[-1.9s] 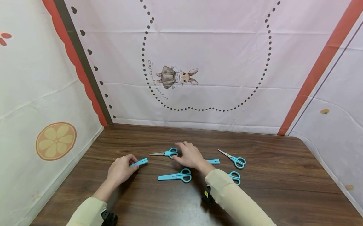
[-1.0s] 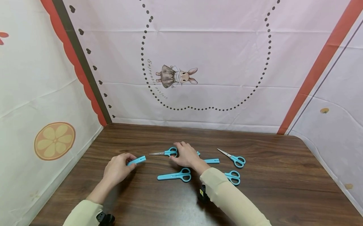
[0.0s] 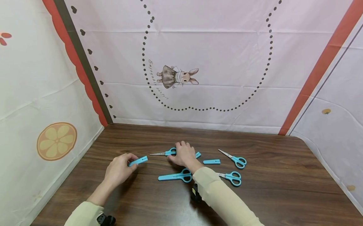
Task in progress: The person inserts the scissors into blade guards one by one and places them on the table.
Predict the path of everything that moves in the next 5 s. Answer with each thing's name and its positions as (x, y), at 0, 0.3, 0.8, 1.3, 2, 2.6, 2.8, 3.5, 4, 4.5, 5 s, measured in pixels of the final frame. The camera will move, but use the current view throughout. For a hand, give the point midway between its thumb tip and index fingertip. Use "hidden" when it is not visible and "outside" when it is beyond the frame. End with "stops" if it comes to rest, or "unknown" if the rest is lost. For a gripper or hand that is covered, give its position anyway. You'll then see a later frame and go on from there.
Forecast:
blue blade guard: (138, 161) (139, 161) (139, 162) (141, 162) (139, 162) (139, 162) (139, 162) (140, 163) (140, 163) (142, 163) (145, 164)
blue-handled scissors: (166, 153) (166, 153) (166, 153) (166, 153) (166, 154) (166, 154) (166, 154) (169, 155) (171, 156) (178, 156) (182, 156)
right hand: (170, 151) (169, 151) (169, 151) (169, 151) (169, 151) (169, 151) (170, 151) (172, 153) (175, 155) (181, 153) (186, 154)

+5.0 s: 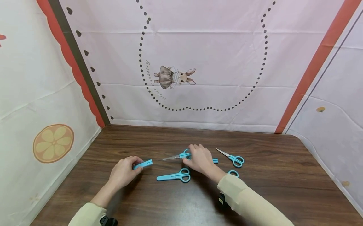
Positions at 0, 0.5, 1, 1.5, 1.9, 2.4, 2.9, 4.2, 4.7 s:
blue blade guard: (143, 164) (142, 165) (145, 165) (148, 166) (153, 166) (158, 166) (161, 167) (171, 166) (172, 166)
blue-handled scissors: (180, 156) (184, 157) (187, 157) (190, 156) (192, 158) (195, 160) (198, 161) (203, 161) (202, 162)
left hand: (139, 166) (138, 167) (141, 167) (145, 168) (149, 169) (154, 169) (158, 169) (168, 168) (169, 167)
right hand: (184, 154) (187, 156) (190, 155) (194, 154) (196, 156) (198, 157) (201, 159) (207, 160) (206, 161)

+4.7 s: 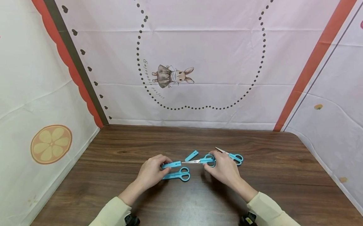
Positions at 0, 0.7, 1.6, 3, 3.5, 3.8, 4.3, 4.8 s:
blue blade guard: (172, 165) (174, 165) (176, 164) (180, 165) stops
left hand: (168, 167) (171, 167) (173, 167) (176, 168) (177, 167) (177, 167) (175, 167) (174, 167)

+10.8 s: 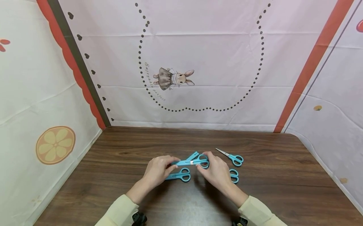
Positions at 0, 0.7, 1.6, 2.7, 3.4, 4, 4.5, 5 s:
blue blade guard: (182, 163) (182, 163) (182, 162) (183, 163) (182, 164) (181, 167) (179, 168) (175, 168)
blue-handled scissors: (196, 162) (195, 162) (193, 161) (193, 162) (192, 162) (191, 165) (190, 166) (186, 167)
left hand: (177, 165) (177, 165) (177, 165) (177, 166) (177, 167) (176, 170) (174, 171) (170, 171)
right hand: (198, 160) (197, 160) (195, 159) (194, 159) (193, 159) (195, 163) (193, 165) (190, 166)

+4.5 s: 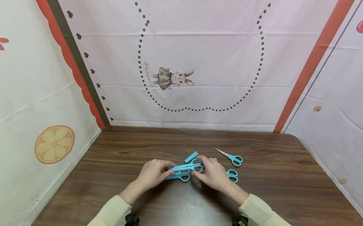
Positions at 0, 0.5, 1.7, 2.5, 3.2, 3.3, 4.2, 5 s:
blue blade guard: (178, 168) (175, 168) (165, 167) (161, 163) (158, 161) (157, 160) stops
blue-handled scissors: (189, 166) (185, 167) (176, 166) (172, 162) (169, 159) (168, 159) (165, 157) (165, 157)
left hand: (173, 171) (170, 171) (159, 170) (154, 167) (151, 162) (151, 161) (147, 162) (147, 161)
right hand: (193, 165) (189, 166) (179, 165) (174, 162) (172, 159) (171, 159) (168, 156) (168, 156)

